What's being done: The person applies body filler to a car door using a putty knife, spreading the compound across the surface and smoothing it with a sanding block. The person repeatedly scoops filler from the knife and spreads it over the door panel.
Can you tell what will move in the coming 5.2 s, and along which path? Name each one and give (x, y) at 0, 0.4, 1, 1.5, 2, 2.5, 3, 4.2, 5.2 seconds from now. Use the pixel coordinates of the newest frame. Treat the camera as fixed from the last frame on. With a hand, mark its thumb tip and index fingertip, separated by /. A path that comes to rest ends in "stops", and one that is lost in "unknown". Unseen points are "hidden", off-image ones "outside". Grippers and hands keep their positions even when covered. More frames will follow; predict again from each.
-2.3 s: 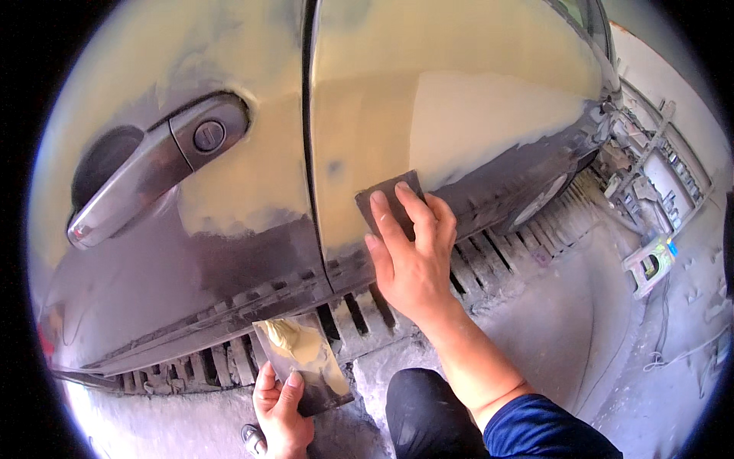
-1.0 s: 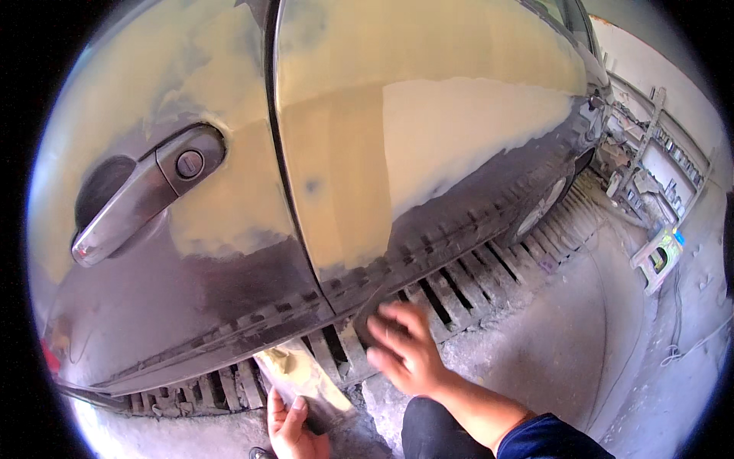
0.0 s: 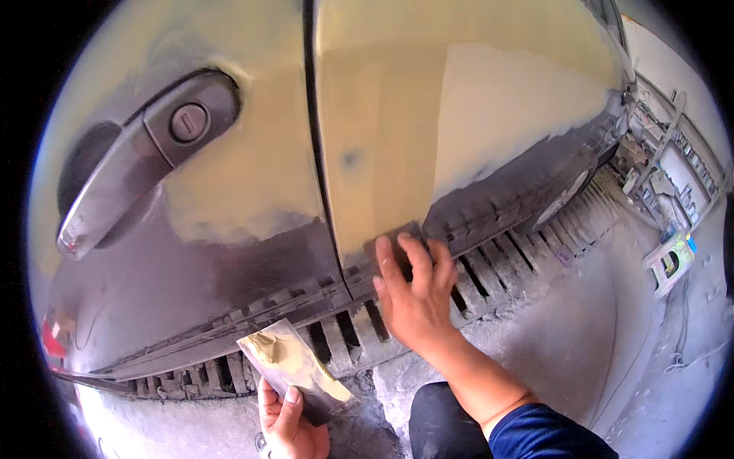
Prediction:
small dark filler spreader: (397, 252) (420, 270) (362, 287) (355, 283) (385, 349) (458, 241) (478, 92) (471, 91) (494, 90)
wide metal putty knife with filler: (295, 369) (293, 373) (288, 371) (288, 372) (300, 365) (280, 364) (296, 359) stops
left hand: (292, 390)/(273, 357) (292, 392)/(272, 359) (285, 393)/(264, 359) (286, 393)/(265, 359) (302, 385)/(278, 355) (281, 390)/(253, 361) (293, 381)/(270, 350) (303, 383)/(280, 349) (300, 385)/(277, 350)
right hand: (380, 281)/(377, 243) (401, 288)/(418, 255) (347, 305)/(369, 270) (337, 302)/(354, 271) (387, 379)/(376, 350) (447, 285)/(453, 246) (453, 141)/(470, 78) (439, 145)/(452, 78) (477, 141)/(487, 79)

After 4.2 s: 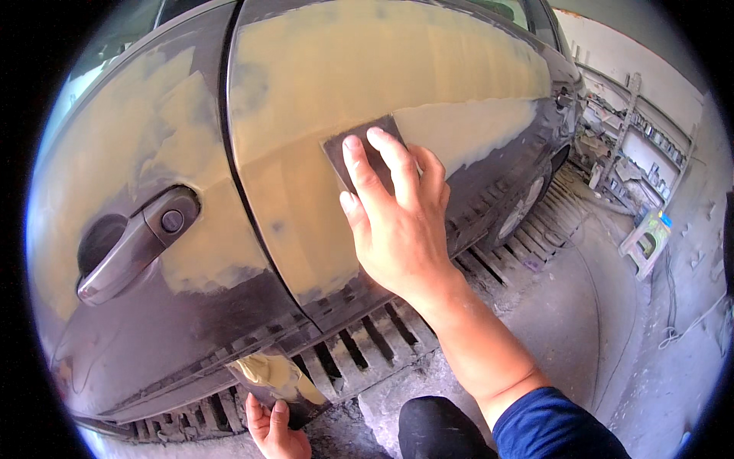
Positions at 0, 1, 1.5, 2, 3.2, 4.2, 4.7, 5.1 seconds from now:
small dark filler spreader: (367, 155) (377, 155) (365, 186) (372, 233) (356, 377) (371, 265) (399, 265) (348, 295)
wide metal putty knife with filler: (279, 383) (275, 385) (277, 381) (280, 382) (298, 385) (277, 384) stops
left hand: (279, 404)/(258, 377) (277, 405)/(256, 378) (280, 402)/(260, 374) (280, 403)/(261, 375) (300, 404)/(281, 374) (279, 399)/(261, 373) stops
right hand: (348, 204)/(347, 150) (368, 200)/(370, 147) (353, 230)/(349, 179) (364, 267)/(356, 229) (370, 406)/(352, 385) (359, 287)/(351, 259) (384, 289)/(391, 256) (335, 316)/(346, 284)

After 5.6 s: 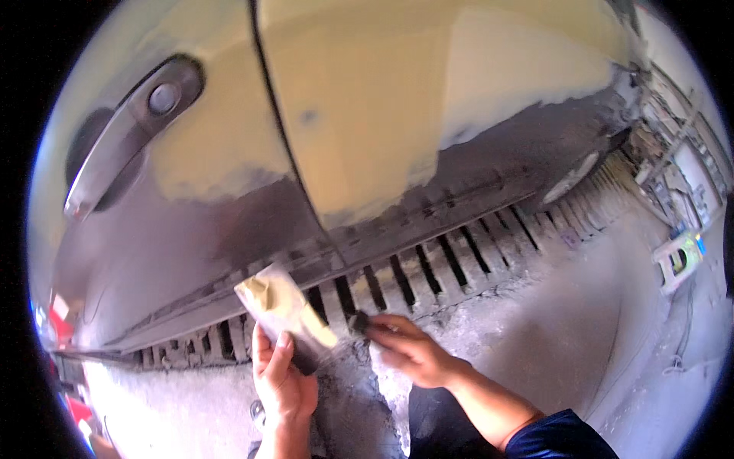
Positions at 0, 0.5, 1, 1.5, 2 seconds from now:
small dark filler spreader: (365, 326) (376, 354) (378, 314) (372, 321) (370, 305)
wide metal putty knife with filler: (286, 317) (310, 330) (345, 343) (334, 347) (319, 333)
left hand: (288, 337)/(273, 304) (318, 364)/(289, 322) (326, 359)/(329, 334) (320, 356)/(321, 330) (315, 349)/(303, 316)
right hand: (383, 354)/(371, 326) (382, 354)/(378, 335) (399, 327)/(389, 290) (403, 347)/(356, 339) (369, 348)/(358, 316)

